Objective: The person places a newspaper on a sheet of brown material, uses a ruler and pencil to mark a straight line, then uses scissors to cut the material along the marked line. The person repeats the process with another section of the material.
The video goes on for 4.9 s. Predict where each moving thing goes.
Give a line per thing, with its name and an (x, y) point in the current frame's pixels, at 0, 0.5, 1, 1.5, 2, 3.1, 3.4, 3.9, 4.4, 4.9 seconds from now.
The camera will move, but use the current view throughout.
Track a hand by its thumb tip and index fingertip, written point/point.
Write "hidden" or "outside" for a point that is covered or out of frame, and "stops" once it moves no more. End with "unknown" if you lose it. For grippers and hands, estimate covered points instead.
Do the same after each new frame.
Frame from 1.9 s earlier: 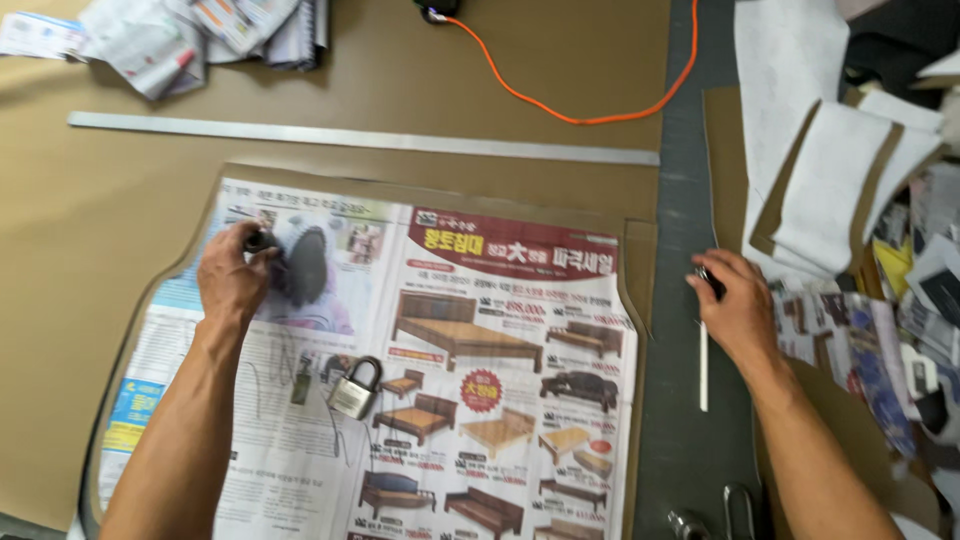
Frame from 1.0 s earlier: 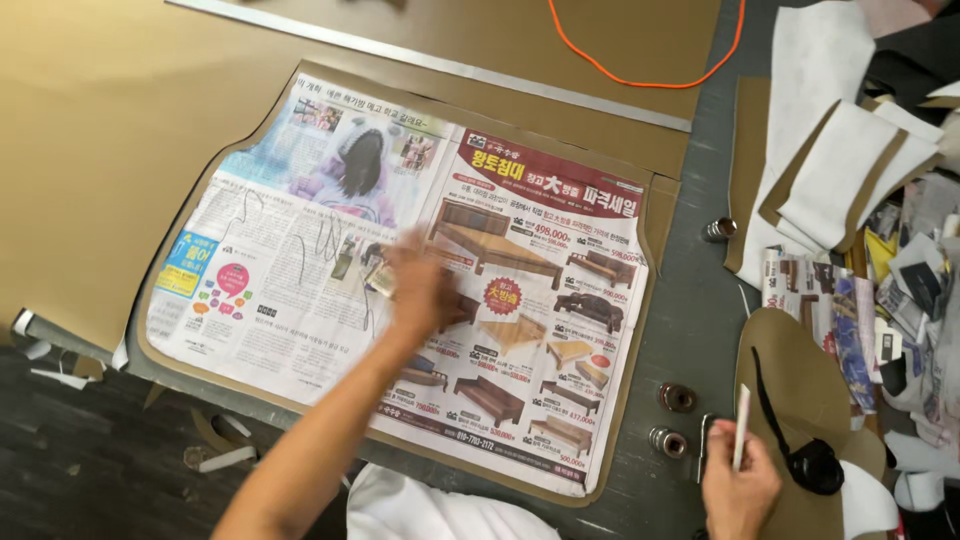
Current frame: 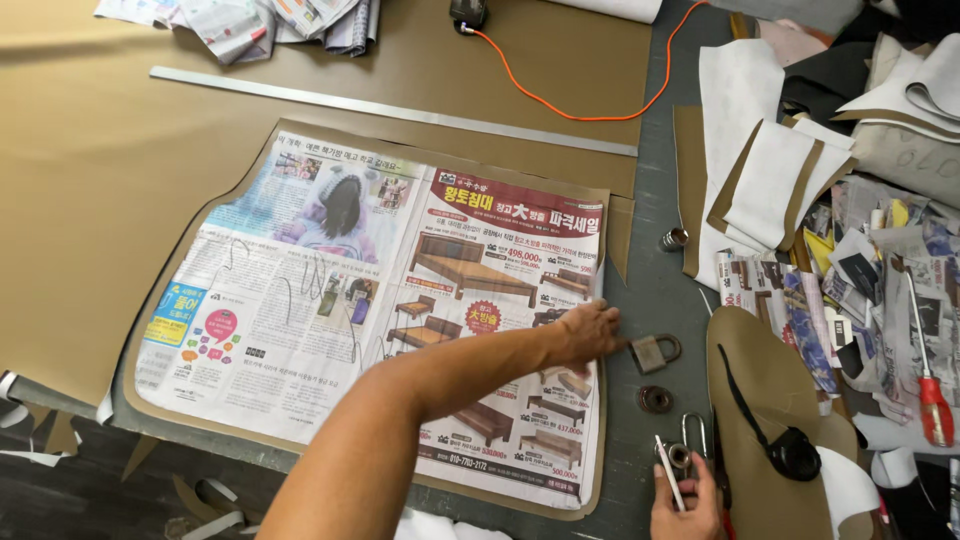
newspaper pattern sheet: (382, 315) (391, 300) (563, 278) (526, 281) (158, 199) (236, 218) (83, 203) (4, 159) outside outside
cut piece of brown material: (442, 159) (361, 124) (419, 220) (307, 280) outside (345, 242) stops
white pencil: (670, 472) (623, 444) (545, 463) (386, 503) hidden (426, 247) (392, 219) (317, 225) (355, 257) (340, 257)
left hand: (585, 362)/(619, 340) (596, 297)/(592, 292) (664, 181)/(705, 169) (419, 229)/(439, 207) outside outside (72, 194)/(28, 148) (143, 250)/(117, 183) (215, 317)/(185, 230) (216, 311)/(182, 226)
right hand: (657, 475)/(692, 460) (593, 439)/(602, 418) (408, 417)/(445, 364) (374, 443)/(442, 430) (324, 169)/(347, 149) (428, 264)/(443, 243) (402, 209)/(398, 213) (328, 216)/(331, 201) (354, 238)/(357, 231) (342, 253)/(343, 243)

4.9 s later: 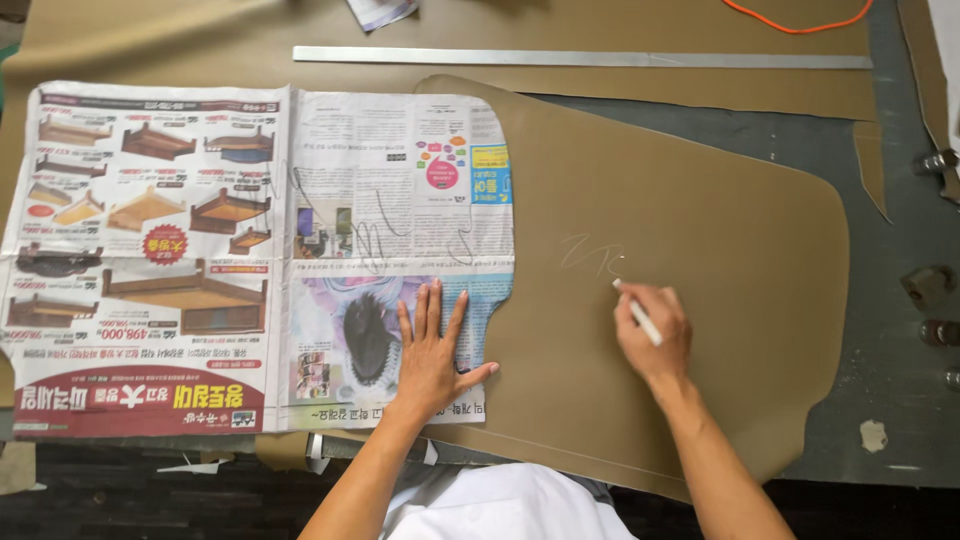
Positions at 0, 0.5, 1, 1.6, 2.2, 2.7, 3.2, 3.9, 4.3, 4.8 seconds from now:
newspaper pattern sheet: (278, 262) (278, 262) (278, 262) (248, 234) (459, 99) (801, 51) outside outside outside outside
white pencil: (639, 314) (598, 332) (647, 323) (672, 354) (777, 430) outside outside outside outside outside
left hand: (495, 367)/(459, 291) (484, 368)/(447, 294) (493, 363)/(456, 289) (311, 229)/(229, 201) (411, 47)/(418, 51) unknown
right hand: (621, 304)/(619, 294) (582, 320)/(581, 306) (625, 313)/(621, 307) (649, 338)/(644, 327) (775, 399)/(763, 372) outside outside outside outside outside

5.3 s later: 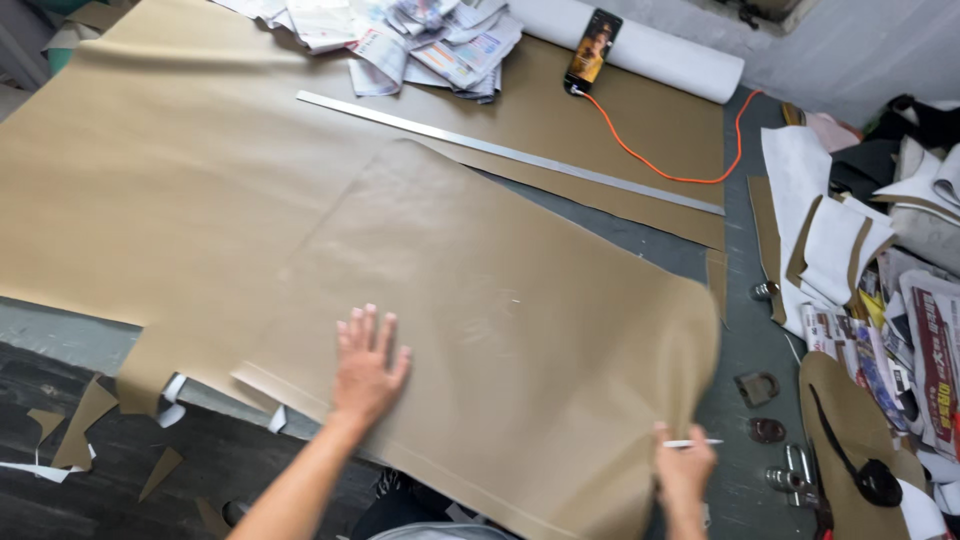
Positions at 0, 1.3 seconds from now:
cut piece of brown material: (480, 337) (557, 404)
white pencil: (690, 442) (654, 455)
left hand: (406, 349)/(388, 309) (474, 377)/(466, 356)
right hand: (660, 423)/(672, 422) (618, 443)/(643, 419)

